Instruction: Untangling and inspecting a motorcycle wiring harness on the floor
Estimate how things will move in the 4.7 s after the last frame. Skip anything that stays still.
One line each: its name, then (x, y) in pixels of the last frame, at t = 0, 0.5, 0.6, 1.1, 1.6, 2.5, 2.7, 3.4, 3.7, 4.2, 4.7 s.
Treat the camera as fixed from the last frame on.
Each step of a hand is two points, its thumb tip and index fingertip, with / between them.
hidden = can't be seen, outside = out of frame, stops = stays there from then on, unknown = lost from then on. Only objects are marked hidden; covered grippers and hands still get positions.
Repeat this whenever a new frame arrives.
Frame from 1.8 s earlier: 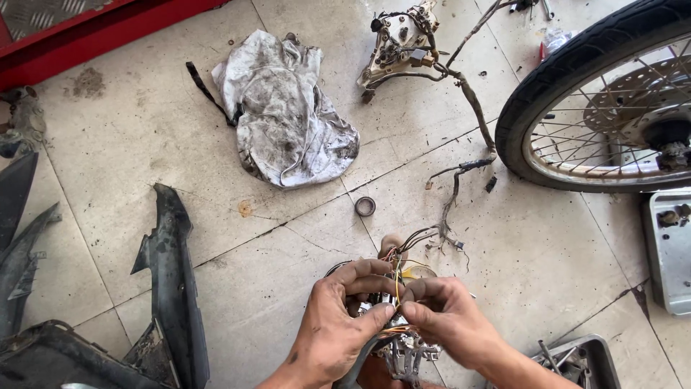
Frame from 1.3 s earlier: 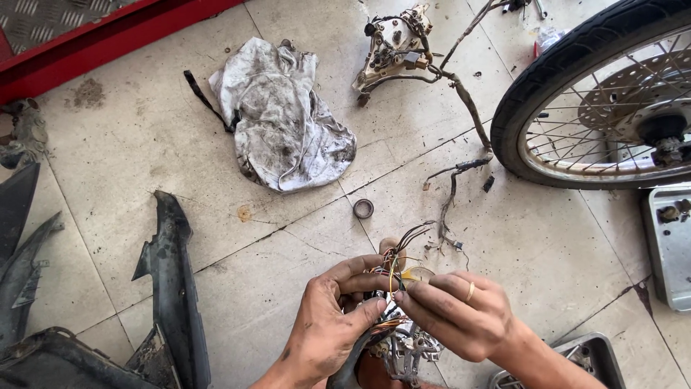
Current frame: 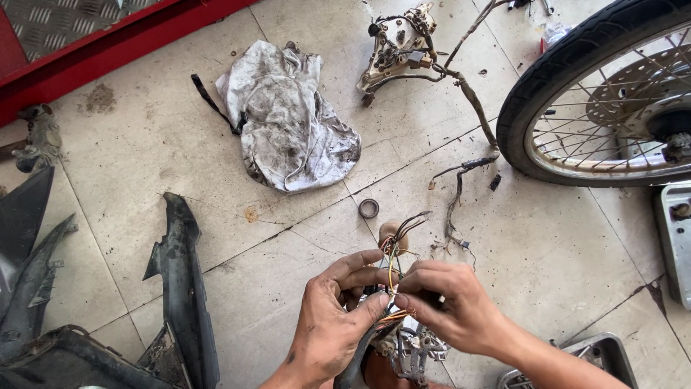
motorcycle wiring harness with black sleeve: (393, 309) (390, 308) (390, 308) (391, 308) (391, 307) (391, 312) (400, 311) (414, 364) (435, 382) outside (397, 366)
left hand: (391, 303)/(382, 255) (385, 301)/(379, 258) (386, 302)/(380, 256) (383, 302)/(377, 256) (384, 303)/(377, 255) (386, 306)/(377, 259) (399, 328)/(385, 264) (386, 346)/(386, 308) (422, 362)/(417, 328) (390, 349)/(387, 337) (337, 333)/(338, 323)
right hand: (398, 302)/(400, 304) (405, 292)/(397, 288) (397, 293)/(398, 284) (408, 292)/(402, 282) (403, 276)/(413, 311) (387, 303)/(395, 307) (414, 271)/(415, 273) (416, 324)/(398, 296) (459, 340)/(436, 321) (428, 345)/(409, 332) (441, 212)/(431, 202)

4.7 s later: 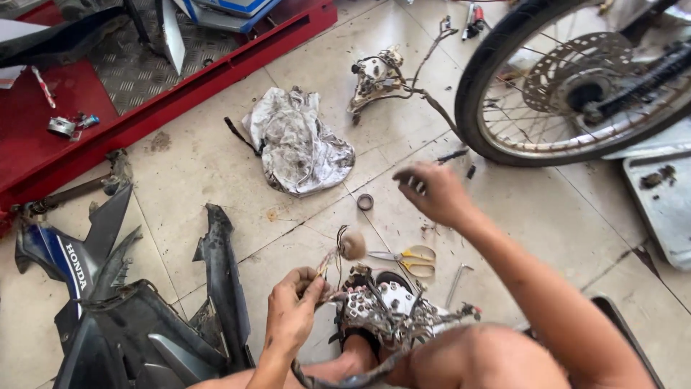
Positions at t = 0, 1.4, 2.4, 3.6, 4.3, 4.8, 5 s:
motorcycle wiring harness with black sleeve: (373, 316) (371, 328) (365, 332) stops
roll of black electrical tape: (365, 202) (358, 263) (342, 286) (343, 283) (351, 286) (352, 284) (345, 281)
left hand: (321, 284)/(323, 278) (349, 278)/(351, 257) (325, 277)/(337, 272) (327, 275)/(336, 279) (341, 278)/(345, 285) (336, 271)/(345, 286) (333, 267)/(344, 282)
right hand: (403, 185)/(395, 178) (370, 294)/(353, 263) (350, 296)/(342, 293) (358, 282)/(346, 278) (358, 300)/(358, 285) (364, 279)/(340, 258) (362, 287)/(342, 276)

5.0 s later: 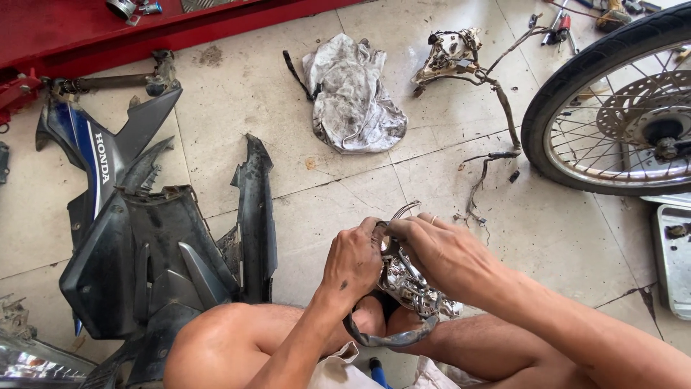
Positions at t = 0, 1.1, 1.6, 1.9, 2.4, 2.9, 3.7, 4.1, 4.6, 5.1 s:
motorcycle wiring harness with black sleeve: (399, 286) (410, 290) (412, 294) (417, 297) (414, 293) (411, 290) (416, 287) (416, 289) (424, 292) (433, 297)
roll of black electrical tape: (383, 237) (398, 218) (400, 212) (401, 209) (394, 227) (386, 210) (391, 199) stops
left hand: (381, 218)/(384, 237) (416, 258)/(399, 226) (413, 254)/(410, 234) (420, 272)/(414, 237) (414, 269)/(405, 223) (404, 237)/(401, 238) (404, 235)/(408, 239) (410, 235)/(414, 237) (414, 250)/(411, 251) (419, 265)/(428, 260)
right hand: (409, 241)/(390, 227) (413, 233)/(407, 225) (418, 228)/(412, 221) (413, 221)/(403, 198) (390, 243)/(396, 241) (390, 220)/(394, 218) (383, 218)/(388, 222) (384, 209)/(390, 217) (393, 211)/(390, 209) (418, 221)/(399, 212)

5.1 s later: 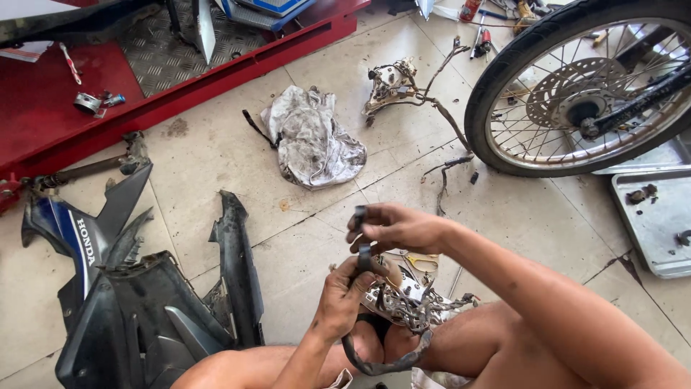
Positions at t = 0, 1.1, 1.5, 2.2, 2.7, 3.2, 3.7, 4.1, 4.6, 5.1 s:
motorcycle wiring harness with black sleeve: (394, 305) (369, 312) (369, 296) (354, 300) (356, 303) (359, 302) (364, 304) (365, 305) (362, 309) (368, 308)
roll of black electrical tape: (361, 217) (410, 193) (426, 185) stops
left hand: (376, 278)/(384, 271) (322, 288)/(314, 277) (342, 277)/(338, 239) (328, 280)/(330, 230) (339, 276)/(330, 231) (341, 273)/(331, 237) (335, 269)/(325, 275) (335, 281)/(331, 261) (337, 280)/(338, 262) (354, 293)/(342, 267)
right hand: (366, 236)/(352, 232) (389, 211)/(380, 207) (352, 252)/(344, 237) (346, 262)/(344, 257) (343, 267)/(336, 263) (352, 269)/(331, 241) (345, 268)/(338, 254) (346, 271)/(336, 255) (347, 272)/(338, 263) (356, 271)/(339, 253)

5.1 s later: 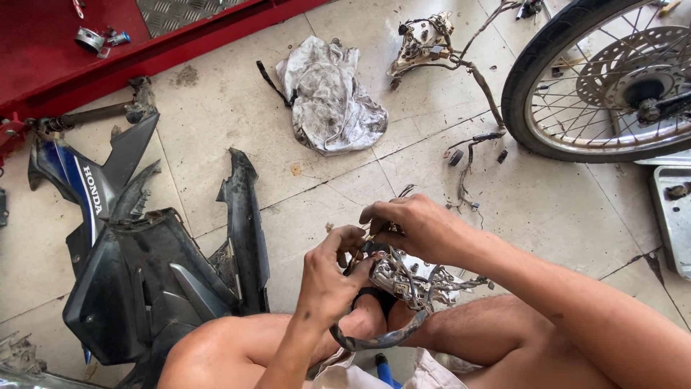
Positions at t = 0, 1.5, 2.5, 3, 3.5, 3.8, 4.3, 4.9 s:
left hand: (377, 264)/(365, 236) (357, 250)/(359, 240) (359, 241)/(368, 225) (366, 252)/(363, 241) (364, 245)/(360, 246) (358, 242)/(358, 243) (362, 240)/(344, 235) (355, 237)/(344, 234)
right hand: (382, 242)/(365, 221) (374, 243)/(360, 222) (377, 237)/(364, 223) (384, 235)/(365, 211) (378, 237)/(374, 230) (379, 240)/(374, 233) (380, 243)/(373, 223) (381, 243)/(370, 219)

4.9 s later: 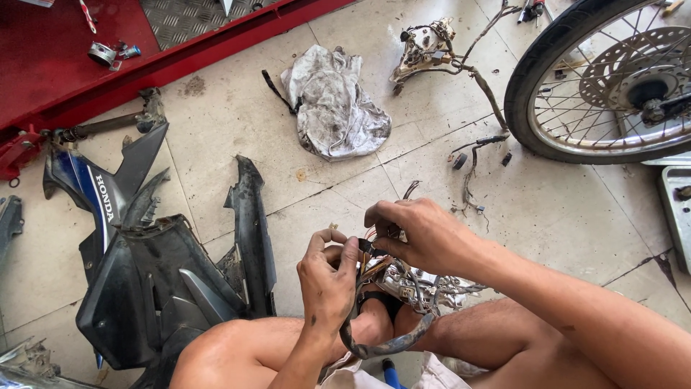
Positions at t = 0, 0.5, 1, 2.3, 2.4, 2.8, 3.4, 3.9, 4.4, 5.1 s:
left hand: (356, 243)/(346, 240) (367, 255)/(364, 246) (368, 251)/(370, 247) (372, 264)/(370, 257) (371, 264)/(370, 256) (369, 266)/(367, 251) (371, 259)/(370, 255) (344, 230)/(352, 235) (374, 243)/(379, 231) (366, 248)/(369, 237)
right hand: (382, 248)/(370, 224) (379, 246)/(370, 225) (384, 245)/(378, 237) (386, 248)/(371, 236) (386, 250)/(371, 238) (380, 249)/(367, 237) (380, 247)/(371, 240) (384, 246)/(374, 238) (391, 248)/(381, 240) (393, 241)/(390, 240)

